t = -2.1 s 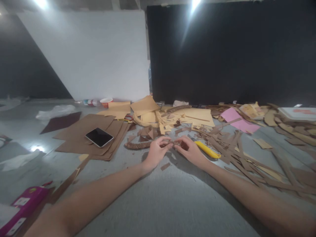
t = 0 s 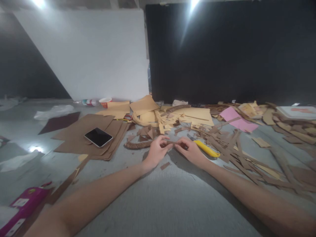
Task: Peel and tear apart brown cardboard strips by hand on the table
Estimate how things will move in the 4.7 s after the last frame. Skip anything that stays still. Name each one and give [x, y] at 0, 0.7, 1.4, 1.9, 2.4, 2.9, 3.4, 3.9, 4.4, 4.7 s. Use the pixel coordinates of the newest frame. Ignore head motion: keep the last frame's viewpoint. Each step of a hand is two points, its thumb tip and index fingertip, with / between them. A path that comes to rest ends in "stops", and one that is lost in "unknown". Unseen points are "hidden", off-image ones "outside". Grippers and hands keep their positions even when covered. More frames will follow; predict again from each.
small brown cardboard strip: [171, 142] [171, 144] [172, 143] [172, 144] [173, 143] [173, 144] [173, 143] [175, 146] [175, 146] [178, 146]
left hand: [174, 145]/[170, 140] [175, 145]/[171, 142] [174, 144]/[171, 142] [175, 146]/[173, 144] [176, 146]/[173, 144] [174, 145]/[173, 146] [176, 146]/[173, 143] [174, 144]/[175, 149] [174, 149]/[176, 147] [176, 157]/[180, 149]
right hand: [176, 145]/[177, 150] [176, 145]/[178, 150] [176, 146]/[177, 149] [178, 143]/[179, 146] [178, 144]/[181, 149] [178, 145]/[181, 149] [179, 148]/[177, 143] [179, 146]/[177, 147] [178, 145]/[180, 149] [179, 145]/[181, 149]

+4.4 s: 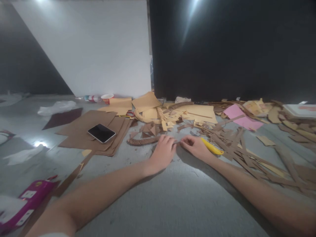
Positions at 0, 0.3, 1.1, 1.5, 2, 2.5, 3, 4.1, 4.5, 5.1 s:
left hand: [177, 145]/[179, 143] [179, 154]/[183, 145] [179, 156]/[179, 151] [177, 156]/[181, 151] [177, 154]/[181, 150] [175, 152]/[180, 147] [174, 151]/[178, 148] [171, 154]/[181, 149] stops
right hand: [181, 142]/[182, 146] [181, 142]/[183, 146] [180, 145]/[181, 150] [181, 146]/[182, 153] [181, 146]/[187, 155] [180, 146]/[181, 150] [179, 148]/[178, 148] [181, 145]/[181, 147] stops

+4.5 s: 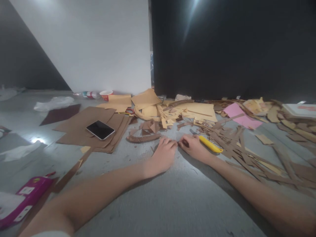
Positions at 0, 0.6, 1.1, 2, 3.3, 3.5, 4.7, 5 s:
left hand: [171, 152]/[179, 147] [170, 153]/[179, 146] [171, 152]/[179, 147] [173, 151]/[177, 150] [176, 145]/[173, 149] [176, 145]/[174, 149] [177, 143]/[178, 144] [178, 139]/[177, 143]
right hand: [180, 142]/[182, 145] [180, 142]/[182, 145] [181, 141]/[182, 146] [178, 144]/[184, 154] [179, 143]/[185, 154] [179, 142]/[185, 153] [180, 142]/[179, 146] [179, 140]/[181, 144]

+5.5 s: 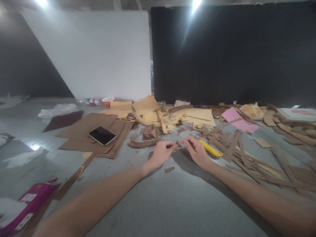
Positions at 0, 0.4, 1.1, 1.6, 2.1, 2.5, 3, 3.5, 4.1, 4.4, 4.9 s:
small brown cardboard strip: [178, 145] [178, 144] [175, 144] [175, 142] [177, 146] [178, 145] [178, 146] [181, 141] stops
curved brown cardboard piece: [144, 144] [144, 144] [144, 144] [144, 144] [144, 144] [144, 144] [144, 144] [144, 144] [157, 149] [160, 149] [162, 149]
left hand: [180, 145]/[178, 151] [181, 145]/[178, 151] [177, 142]/[177, 143] [176, 140]/[175, 143] [179, 144]/[178, 148] [180, 144]/[179, 148] [180, 146]/[178, 148] [177, 146]/[181, 141] [168, 148]/[169, 147] [176, 149]/[177, 147] [177, 150]/[180, 149]
right hand: [183, 141]/[182, 146] [182, 143]/[180, 147] [178, 147]/[174, 151] [183, 145]/[178, 145] [178, 147]/[178, 151] [180, 145]/[181, 150] [180, 146]/[180, 148] [183, 143]/[183, 144] [185, 139]/[184, 141] stops

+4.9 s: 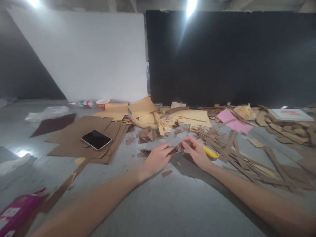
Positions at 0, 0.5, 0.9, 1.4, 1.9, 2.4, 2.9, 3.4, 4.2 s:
left hand: [174, 153]/[177, 151] [174, 153]/[178, 150] [174, 152]/[176, 149] [173, 153]/[175, 146] [173, 151]/[174, 146] [173, 150]/[172, 145] [173, 153]/[175, 148] stops
right hand: [183, 142]/[181, 144] [180, 146]/[178, 146] [179, 146]/[177, 144] [179, 147]/[177, 147] [179, 148]/[176, 146] [178, 148]/[177, 150] [177, 148]/[175, 151] [178, 147]/[179, 150] [177, 150]/[176, 152]

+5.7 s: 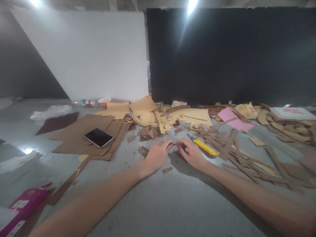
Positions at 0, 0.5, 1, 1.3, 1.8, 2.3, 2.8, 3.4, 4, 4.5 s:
curved brown cardboard piece: [156, 151] [155, 151] [158, 150] [158, 150] [159, 150] [159, 150] [157, 150] [143, 147] stops
small brown cardboard scrap: hidden hidden hidden hidden hidden hidden hidden hidden [158, 129] [172, 144]
left hand: [171, 145]/[174, 144] [171, 145]/[174, 144] [174, 148]/[176, 145] [174, 149]/[177, 146] [174, 149]/[176, 146] [174, 149]/[177, 146] [173, 148]/[176, 144] [156, 139]/[155, 135] [160, 141]/[164, 132] [169, 146]/[177, 144]

